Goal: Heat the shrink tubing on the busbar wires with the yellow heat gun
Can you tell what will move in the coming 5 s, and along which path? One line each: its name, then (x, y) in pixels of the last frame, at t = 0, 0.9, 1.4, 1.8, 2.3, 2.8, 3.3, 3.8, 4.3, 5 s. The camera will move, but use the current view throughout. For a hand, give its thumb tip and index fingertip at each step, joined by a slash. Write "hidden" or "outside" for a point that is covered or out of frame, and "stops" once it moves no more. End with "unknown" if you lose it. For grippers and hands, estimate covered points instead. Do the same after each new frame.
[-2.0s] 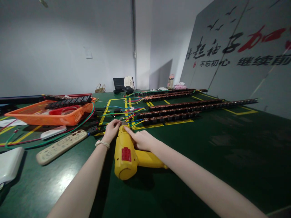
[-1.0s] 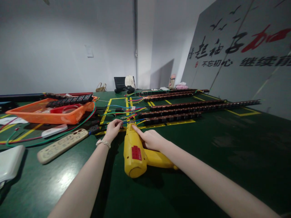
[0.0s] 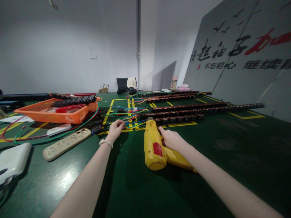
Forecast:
yellow heat gun: (156, 147) (155, 152) (152, 151) (141, 152) (134, 153) (133, 153) (132, 153) (132, 153) (132, 155) (133, 153)
right hand: (162, 138)/(159, 130) (161, 141)/(159, 142) (158, 141)/(156, 141) (148, 143)/(147, 141) (140, 143)/(139, 141) stops

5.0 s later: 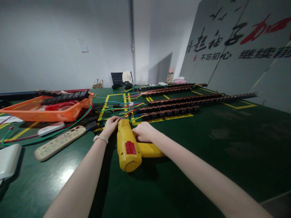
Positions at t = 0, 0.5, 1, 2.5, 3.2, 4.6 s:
yellow heat gun: (130, 147) (130, 147) (130, 148) (157, 144) (157, 143) (152, 146)
right hand: (136, 137)/(136, 136) (137, 137)/(136, 135) (138, 137)/(136, 136) (162, 133)/(161, 134) (162, 133)/(160, 134) (157, 135)/(156, 134)

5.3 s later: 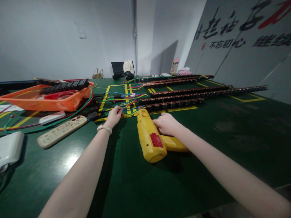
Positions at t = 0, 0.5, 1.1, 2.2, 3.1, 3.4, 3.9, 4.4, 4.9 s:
yellow heat gun: (152, 138) (140, 137) (128, 136) (126, 137) (127, 137) (134, 136) (149, 136) stops
right hand: (157, 127)/(156, 126) (146, 128)/(147, 126) (136, 128)/(136, 126) (136, 129)/(136, 126) (137, 128)/(136, 127) (143, 127)/(141, 126) (156, 126)/(154, 124) stops

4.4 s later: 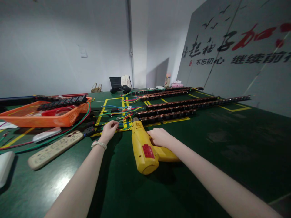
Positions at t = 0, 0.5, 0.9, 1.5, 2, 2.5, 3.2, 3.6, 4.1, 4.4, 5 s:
yellow heat gun: (145, 150) (143, 150) (143, 151) (151, 148) (149, 148) (148, 148) (134, 149) (128, 150) stops
right hand: (151, 139)/(148, 137) (150, 139)/(149, 138) (150, 139)/(148, 138) (158, 139)/(156, 139) (154, 137)/(153, 137) (153, 137)/(152, 137) (140, 138)/(139, 138) (133, 138)/(132, 137) (133, 139)/(131, 138) (133, 139)/(131, 136) (133, 140)/(123, 123)

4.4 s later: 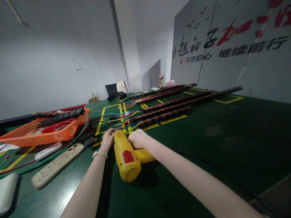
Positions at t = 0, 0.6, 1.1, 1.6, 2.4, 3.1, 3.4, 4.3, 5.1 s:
yellow heat gun: (127, 156) (128, 157) (139, 152) (150, 150) (137, 154) (131, 156) (129, 156) (148, 148) (146, 149)
right hand: (133, 144)/(131, 141) (133, 145)/(121, 129) (143, 141)/(131, 126) (152, 137)/(140, 123) (141, 141)/(128, 127) unknown

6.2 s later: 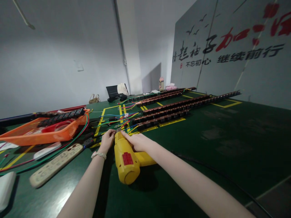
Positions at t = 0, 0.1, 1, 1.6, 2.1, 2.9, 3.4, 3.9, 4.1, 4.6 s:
yellow heat gun: (127, 158) (127, 158) (149, 154) (147, 155) (132, 159) (128, 160) (128, 160) (147, 153) stops
right hand: (133, 147)/(121, 130) (133, 147)/(122, 130) (152, 141)/(140, 126) (149, 141)/(137, 127) (136, 145)/(124, 131) (132, 147)/(117, 133) (133, 146)/(119, 133) (150, 140)/(136, 128) stops

